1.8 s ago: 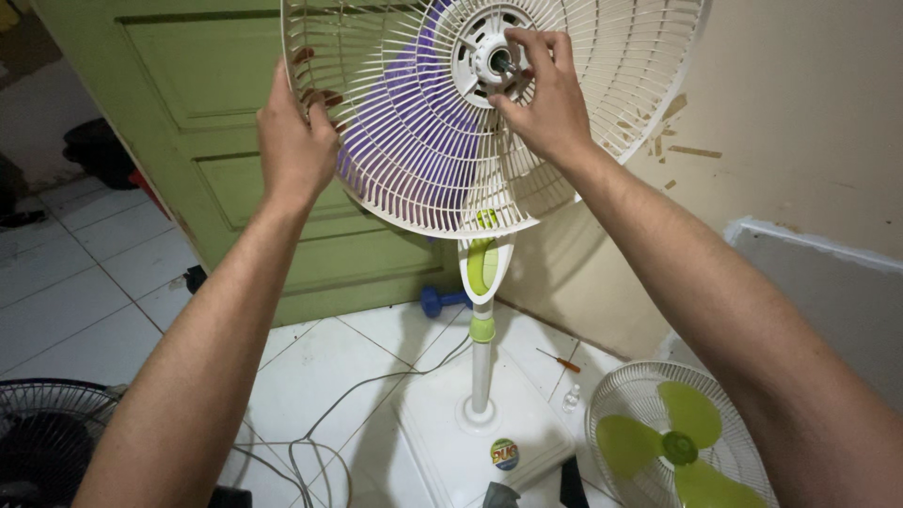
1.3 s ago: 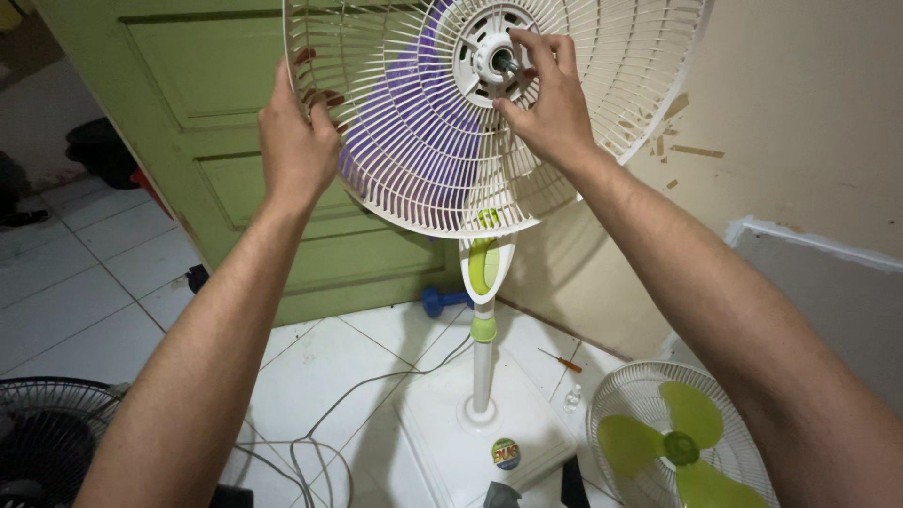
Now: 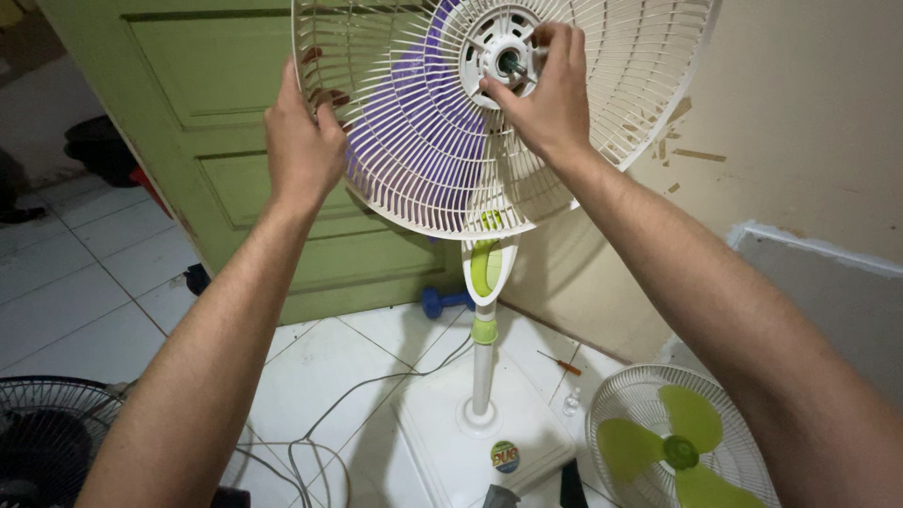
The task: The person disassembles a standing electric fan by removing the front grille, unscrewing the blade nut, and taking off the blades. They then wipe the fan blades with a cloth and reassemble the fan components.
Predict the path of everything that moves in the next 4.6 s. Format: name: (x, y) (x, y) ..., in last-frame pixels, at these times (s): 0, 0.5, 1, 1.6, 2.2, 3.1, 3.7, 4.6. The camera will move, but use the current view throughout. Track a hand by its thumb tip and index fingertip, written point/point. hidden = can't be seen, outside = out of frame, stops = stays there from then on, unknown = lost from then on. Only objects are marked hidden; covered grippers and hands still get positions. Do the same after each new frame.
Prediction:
right hand: (486, 82)/(532, 38) (489, 78)/(509, 30) (506, 89)/(513, 41) (502, 92)/(524, 34) (483, 87)/(524, 35) (500, 96)/(500, 44) (497, 97)/(501, 46) (475, 92)/(485, 63)

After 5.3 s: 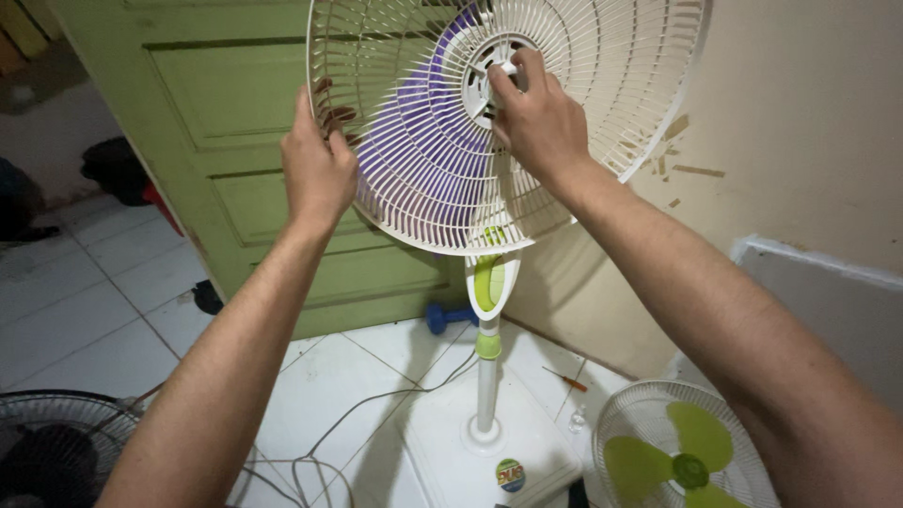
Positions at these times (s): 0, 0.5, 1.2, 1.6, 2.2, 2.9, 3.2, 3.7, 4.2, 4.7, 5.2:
white plastic ring nut: (505, 82) (536, 100) (602, 104) (628, 108) (661, 121) (675, 130) (686, 140) (765, 256) (748, 428) (719, 476) (718, 471)
left hand: (330, 131)/(324, 83) (330, 127)/(326, 77) (333, 122)/(319, 79) (324, 117)/(318, 90) (333, 112)/(321, 96) (335, 120)/(248, 69) (343, 132)/(337, 114) (563, 271)/(563, 233) (634, 417)/(626, 399) (582, 467)/(560, 453) (573, 475)/(565, 461)
right hand: (503, 113)/(497, 73) (525, 131)/(525, 86) (577, 131)/(598, 78) (600, 134)/(632, 78) (633, 142)/(662, 90) (640, 151)/(672, 101) (646, 162)/(679, 110) (719, 272)/(753, 233) (726, 434)/(750, 416) (711, 484)/(731, 470) (708, 473)/(725, 474)

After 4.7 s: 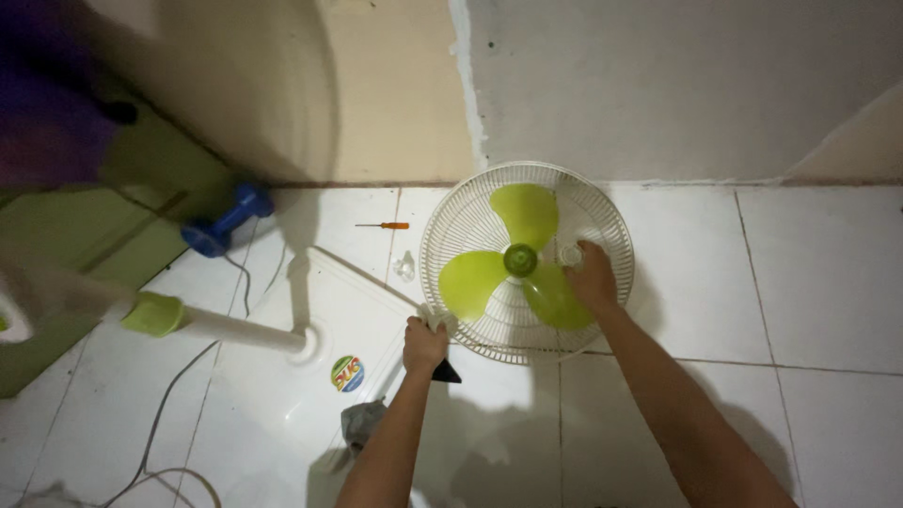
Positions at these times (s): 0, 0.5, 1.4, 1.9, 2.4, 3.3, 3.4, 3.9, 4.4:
white plastic ring nut: (570, 255) (572, 246) hidden hidden (547, 363) (547, 363) (547, 363) (547, 363) hidden
left hand: (443, 324)/(420, 322) (438, 336)/(430, 324) (411, 314)/(396, 301) (223, 332)/(191, 296) outside outside outside outside unknown
right hand: (564, 268)/(580, 242) (564, 254)/(580, 244) (591, 212)/(613, 191) (473, 159)/(503, 107) (247, 77)/outside outside outside outside outside

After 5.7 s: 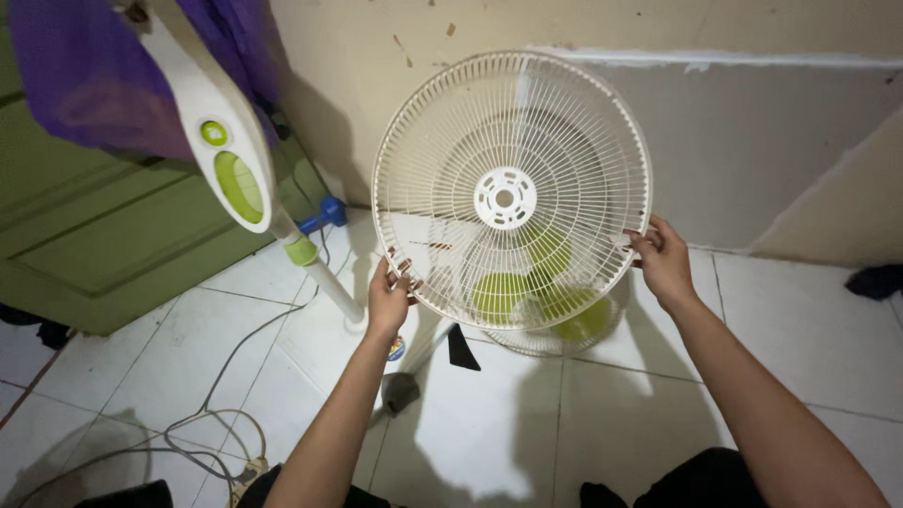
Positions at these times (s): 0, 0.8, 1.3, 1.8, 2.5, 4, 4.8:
white rear fan grille with slotted hub: (505, 198) (529, 249) (524, 264) stops
left hand: (405, 278)/(392, 251) (446, 303)/(440, 284) (452, 314)/(447, 297) (459, 318)/(456, 303) (468, 312)/(458, 302) (460, 333)/(447, 317) (460, 341)/(453, 337)
right hand: (635, 237)/(638, 214) (619, 282)/(624, 272) (611, 296)/(616, 286) (611, 300)/(616, 290) (613, 292)/(622, 286) (610, 388)/(611, 355) (614, 382)/(602, 353)

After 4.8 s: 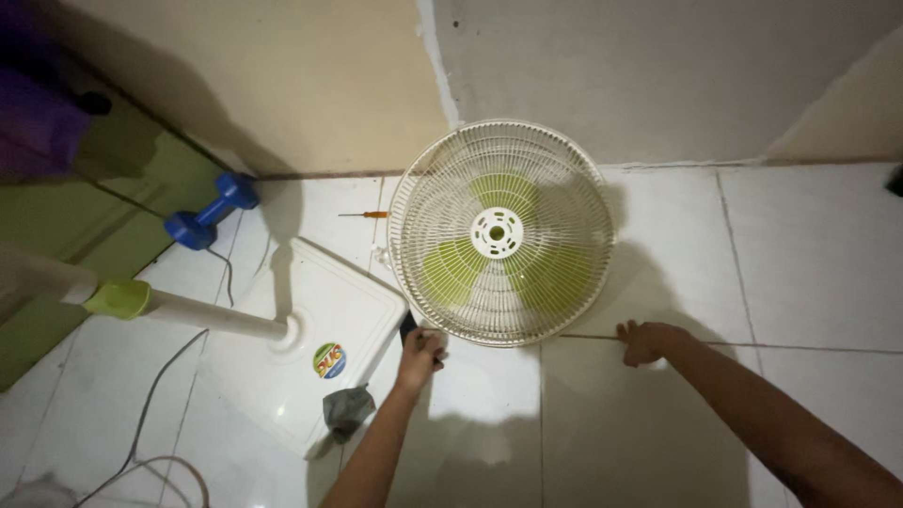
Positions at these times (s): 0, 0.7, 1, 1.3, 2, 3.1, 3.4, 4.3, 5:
white rear fan grille with slotted hub: (497, 233) (497, 233) (497, 233) (497, 233) (497, 233) (579, 229) (685, 245) (754, 270) (730, 267)
left hand: (436, 337)/(430, 329) (486, 380)/(451, 349) (484, 384)/(455, 350) (485, 384)/(452, 350) (470, 384)/(453, 350) (490, 323)/(477, 310) (573, 318)/(567, 311) (635, 315)/(628, 312) (624, 304)/(616, 304)
right hand: (634, 364)/(618, 323) (659, 378)/(629, 328) (652, 387)/(630, 334) (651, 384)/(629, 335) (630, 228)/(643, 228) (715, 247)/(721, 240) (836, 289)/(838, 280) (902, 336)/outside (860, 319)/(886, 320)

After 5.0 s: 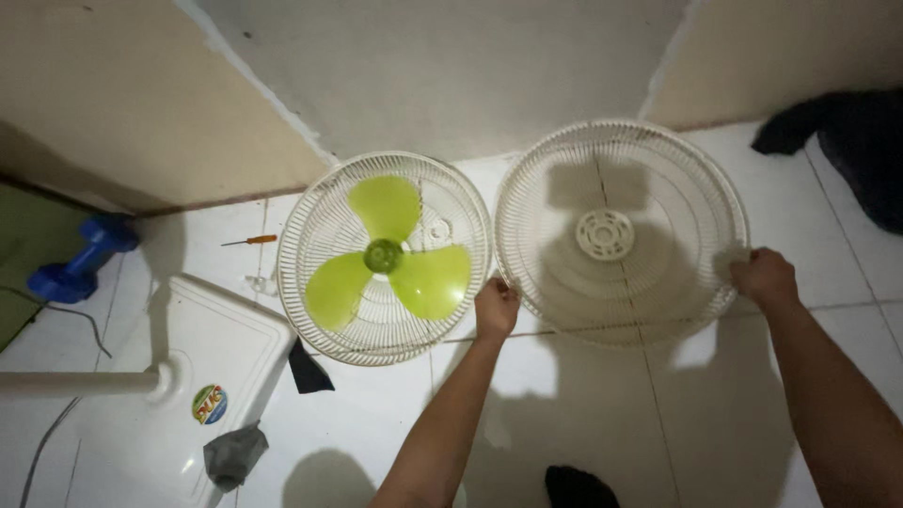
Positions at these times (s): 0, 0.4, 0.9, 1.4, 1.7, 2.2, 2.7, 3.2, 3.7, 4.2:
white plastic ring nut: (439, 229) (439, 229) (439, 229) (439, 229) (439, 229) (439, 229) (448, 227) (451, 224) (456, 225) (460, 184)
left hand: (514, 287)/(508, 288) (480, 276)/(481, 279) (397, 290)/(393, 287) (353, 306)/(326, 289) (369, 303)/(329, 281) (393, 288)/(364, 252) (383, 287)/(369, 259) (381, 294)/(362, 264) stops
right hand: (726, 264)/(750, 261) (657, 208)/(686, 180) (521, 225)/(526, 201) (459, 240)/(455, 219) (454, 239)/(454, 217) (466, 241)/(446, 219) (460, 240)/(455, 216) (461, 238)/(461, 213) (465, 240)/(464, 214) (468, 200)/(478, 174)

